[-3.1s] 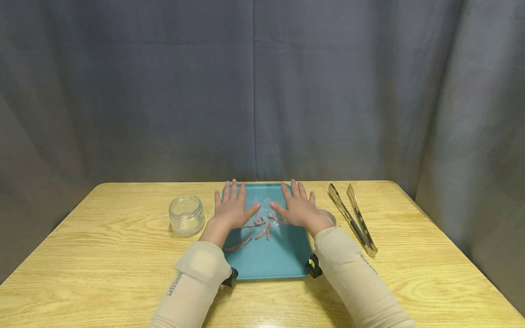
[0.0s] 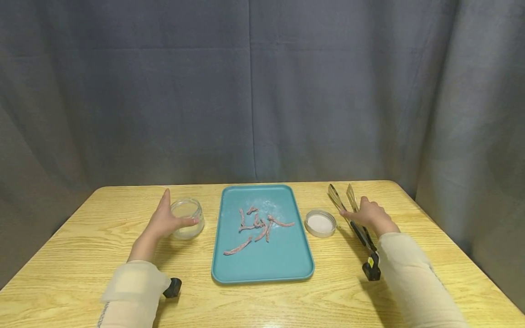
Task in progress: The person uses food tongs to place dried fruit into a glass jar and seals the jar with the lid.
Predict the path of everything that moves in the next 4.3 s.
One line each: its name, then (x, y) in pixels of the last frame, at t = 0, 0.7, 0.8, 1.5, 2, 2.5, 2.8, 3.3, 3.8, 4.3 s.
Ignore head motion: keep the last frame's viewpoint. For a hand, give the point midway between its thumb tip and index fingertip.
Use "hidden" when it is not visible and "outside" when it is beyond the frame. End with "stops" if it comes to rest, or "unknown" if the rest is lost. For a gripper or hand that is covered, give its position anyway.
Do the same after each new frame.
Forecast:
metal food tongs: (352, 217) (352, 217) (352, 217) (353, 217) (352, 216) (354, 216) (355, 213) (359, 204) (350, 191) (337, 185)
right hand: (347, 203) (348, 222) (347, 223) (350, 222) (350, 222) (352, 222) (356, 221) (358, 210) (348, 194) (337, 186)

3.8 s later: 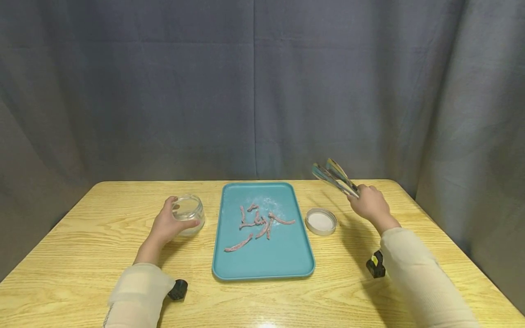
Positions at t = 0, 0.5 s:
metal food tongs: (351, 190) (339, 184)
right hand: (349, 193) (338, 185)

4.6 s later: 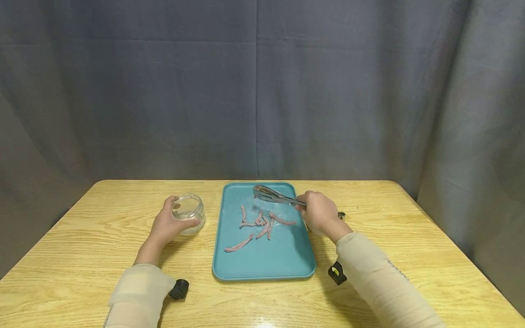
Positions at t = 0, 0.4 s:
metal food tongs: (295, 202) (295, 188)
right hand: (294, 205) (294, 192)

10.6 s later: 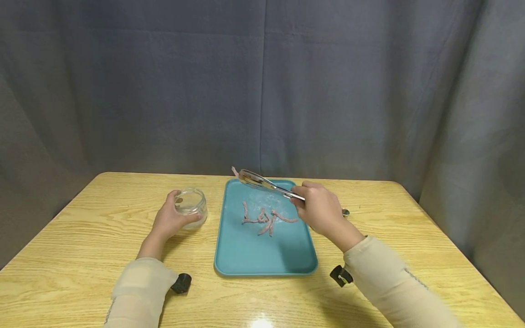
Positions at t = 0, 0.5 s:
metal food tongs: (288, 192) (260, 185)
long pink dried fruit strip: (241, 179) (212, 169)
right hand: (290, 196) (264, 187)

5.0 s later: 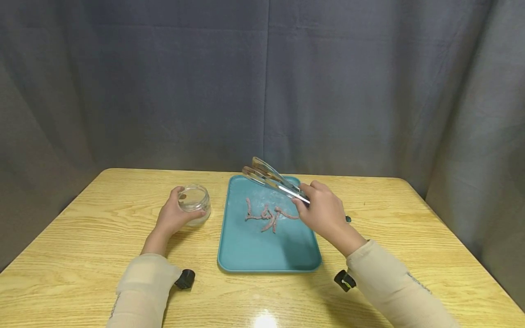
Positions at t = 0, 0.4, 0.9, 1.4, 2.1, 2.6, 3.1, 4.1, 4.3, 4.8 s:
metal food tongs: (293, 191) (308, 200) (320, 209) (326, 217) (326, 224) (327, 225) (327, 224) (325, 200) (319, 195) (296, 181)
long pink dried fruit strip: (287, 215) (287, 215) (287, 215) (287, 215) (286, 215) (285, 213) (285, 212) (279, 182) (272, 176) (247, 162)
right hand: (295, 192) (309, 200) (319, 209) (326, 220) (325, 227) (327, 229) (326, 227) (323, 203) (316, 198) (294, 183)

